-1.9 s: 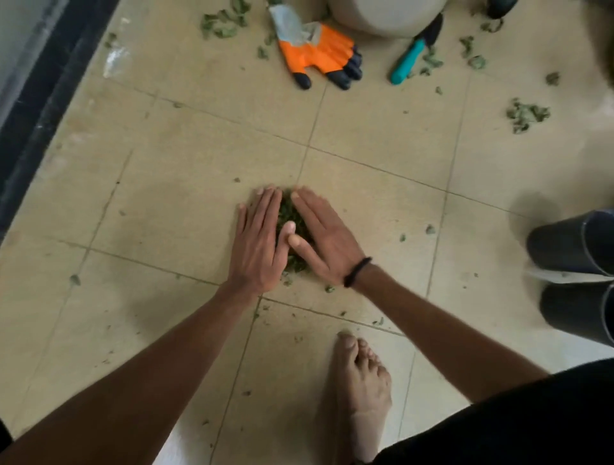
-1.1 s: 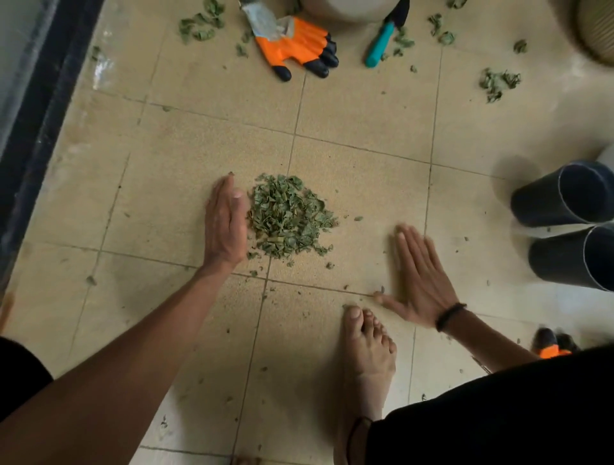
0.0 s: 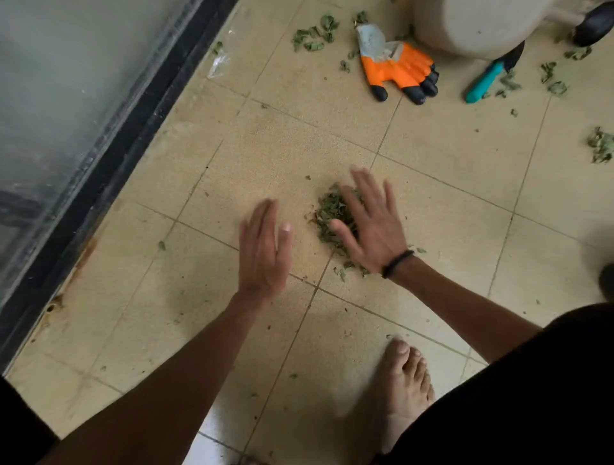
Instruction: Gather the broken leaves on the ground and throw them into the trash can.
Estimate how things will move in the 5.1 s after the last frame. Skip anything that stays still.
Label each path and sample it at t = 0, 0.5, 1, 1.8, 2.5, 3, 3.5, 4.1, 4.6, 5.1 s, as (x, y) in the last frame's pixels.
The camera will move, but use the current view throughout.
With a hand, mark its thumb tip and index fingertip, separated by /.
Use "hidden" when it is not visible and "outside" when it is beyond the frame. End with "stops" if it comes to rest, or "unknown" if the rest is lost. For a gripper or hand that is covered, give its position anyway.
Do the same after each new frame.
pile of dried green leaves: (337, 219) (324, 211) (324, 195) (369, 215) (353, 229) (300, 230) (270, 212) (260, 209) (260, 221) (261, 224)
left hand: (282, 223)/(272, 199) (303, 191)/(303, 175) (268, 184)/(274, 175) (365, 198)/(381, 193) (346, 213)/(376, 210) (286, 208)/(296, 211) (257, 188)/(264, 190) (242, 182)/(250, 183) (243, 194)/(249, 198) (240, 194)/(250, 199)
right hand: (336, 216)/(342, 182) (307, 235)/(322, 184) (305, 204)/(314, 194) (369, 207)/(359, 197) (340, 212)/(376, 177) (377, 227)/(409, 186) (326, 290)/(372, 233) (322, 203)/(351, 151) (288, 207)/(280, 192) (302, 199)/(305, 187)

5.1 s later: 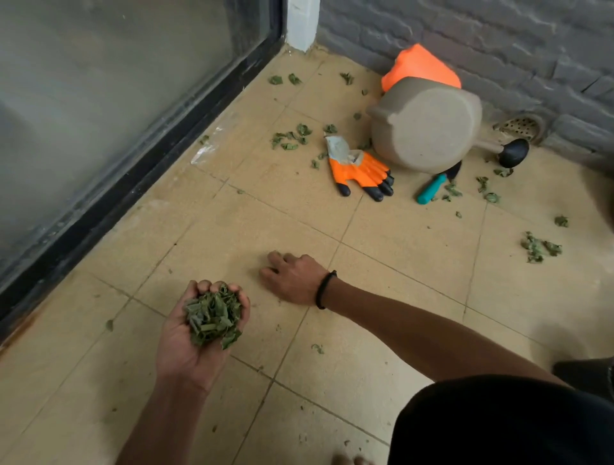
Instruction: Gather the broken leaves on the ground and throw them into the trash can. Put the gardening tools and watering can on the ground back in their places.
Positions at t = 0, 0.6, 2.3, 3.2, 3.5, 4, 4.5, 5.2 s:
pile of dried green leaves: (215, 315) (207, 297) hidden hidden hidden hidden hidden hidden
left hand: (199, 282)/(206, 290) (192, 270)/(199, 274) unknown
right hand: (266, 282)/(270, 270) (339, 211)/(348, 222) unknown

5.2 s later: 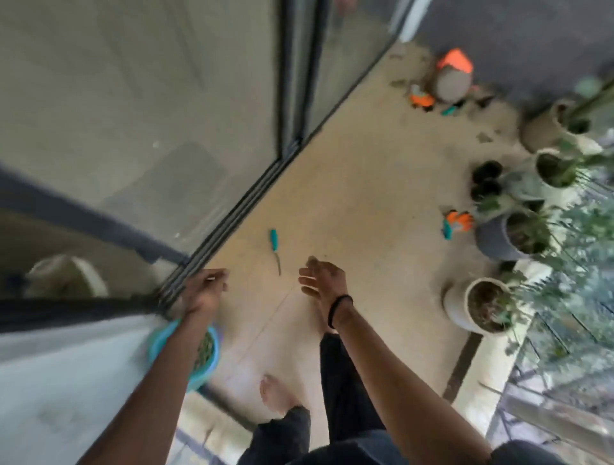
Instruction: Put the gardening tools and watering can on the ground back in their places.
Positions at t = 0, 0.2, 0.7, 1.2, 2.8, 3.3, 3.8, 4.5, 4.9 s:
grey watering can: (452, 83) (452, 83) (452, 83) (452, 83) (467, 85) (489, 139) (484, 149) (483, 132) (483, 132)
orange pump spray bottle: (456, 61) (456, 61) (456, 61) (456, 61) (456, 61) (456, 61) (451, 72) (454, 77) (505, 100)
left hand: (228, 278)/(229, 282) (341, 196)/(333, 215) (512, 106)/(504, 118) (522, 23)/(519, 30) (448, 71)/(452, 78) (470, 133)/(464, 134) (463, 82)/(465, 74) (459, 64)/(443, 65) (500, 86)/(497, 87)
right hand: (309, 262)/(305, 269) (418, 226)/(407, 233) (533, 128)/(523, 131) (530, 50)/(525, 53) (483, 91)/(479, 99) unknown

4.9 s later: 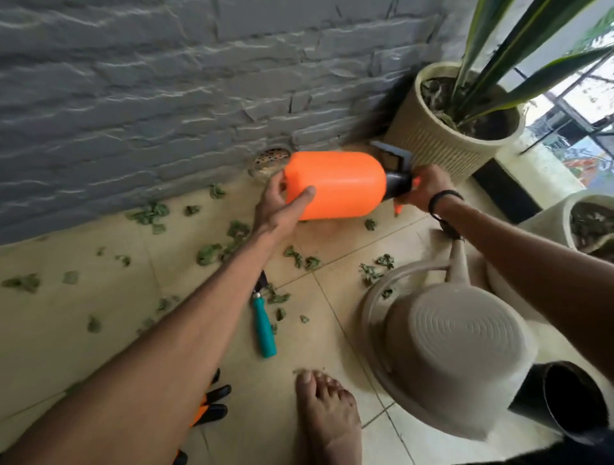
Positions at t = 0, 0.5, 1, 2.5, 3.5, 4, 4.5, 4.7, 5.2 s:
orange pump spray bottle: (342, 184) (382, 178) (324, 188) stops
teal-handled trowel: (261, 312) (261, 312) (256, 294) (264, 388) (277, 401) (279, 392) stops
orange and grey gardening glove: (203, 410) (203, 410) (203, 410) (157, 399) outside outside (227, 454) stops
left hand: (314, 187)/(290, 174) (333, 212)/(327, 200) (276, 326)/(271, 309) (183, 405)/(177, 362) outside/(241, 458) (43, 441)/(47, 435) outside outside outside
right hand: (394, 209)/(407, 193) (423, 211)/(451, 201) (374, 243)/(368, 233) (242, 363)/(274, 310) (252, 383)/(243, 361) unknown

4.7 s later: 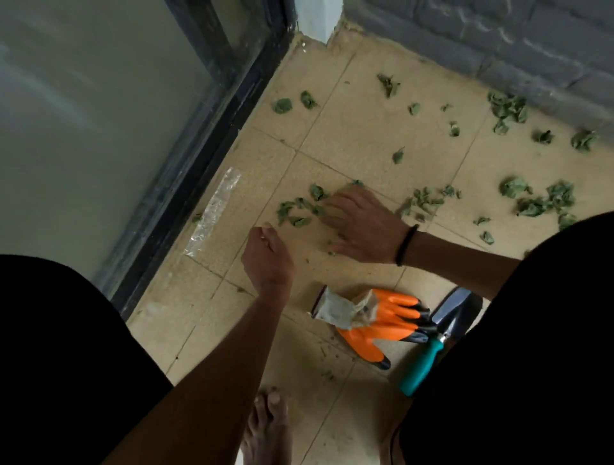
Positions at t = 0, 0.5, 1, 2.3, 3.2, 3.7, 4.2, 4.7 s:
bunch of broken green leaves: (537, 199) (537, 199) (537, 199) (537, 199) (537, 199) (488, 194) (512, 210) (499, 216)
left hand: (262, 226)/(269, 234) (247, 231)/(213, 224) (293, 223)/(268, 204) (310, 153)/(282, 131) (410, 87)/(388, 68) (492, 144)/(483, 118) (504, 202)/(492, 164) (547, 130)/(526, 108)
right hand: (333, 243)/(328, 217) (339, 209)/(332, 195) (343, 220)/(333, 208) (439, 187)/(441, 169) (606, 164)/outside (512, 126)/(521, 112) (577, 180)/(581, 161) (598, 182)/(593, 179)

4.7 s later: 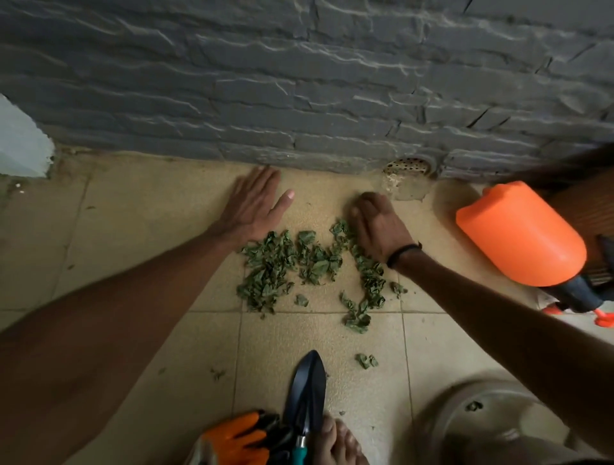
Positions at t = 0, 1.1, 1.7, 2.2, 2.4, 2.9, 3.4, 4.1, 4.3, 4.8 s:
bunch of broken green leaves: (312, 266) (294, 282) (291, 283) (254, 273) (254, 270) (264, 261) (399, 332) (383, 394) (405, 392) (434, 401)
left hand: (290, 191)/(277, 171) (287, 340)/(255, 309) (282, 267)/(273, 239) (265, 261)/(241, 231) (243, 249)/(225, 226) (220, 259)/(225, 242) (303, 340)/(299, 300) (370, 339)/(370, 326) (389, 360)/(397, 346) (415, 369)/(429, 354)
right hand: (355, 213)/(356, 208) (329, 292)/(368, 265) (300, 319)/(299, 230) (260, 316)/(258, 238) (259, 302)/(247, 252) (261, 251)/(268, 244) (394, 286)/(392, 295) (364, 323)/(349, 330) (389, 329)/(383, 346) (417, 339)/(409, 341)

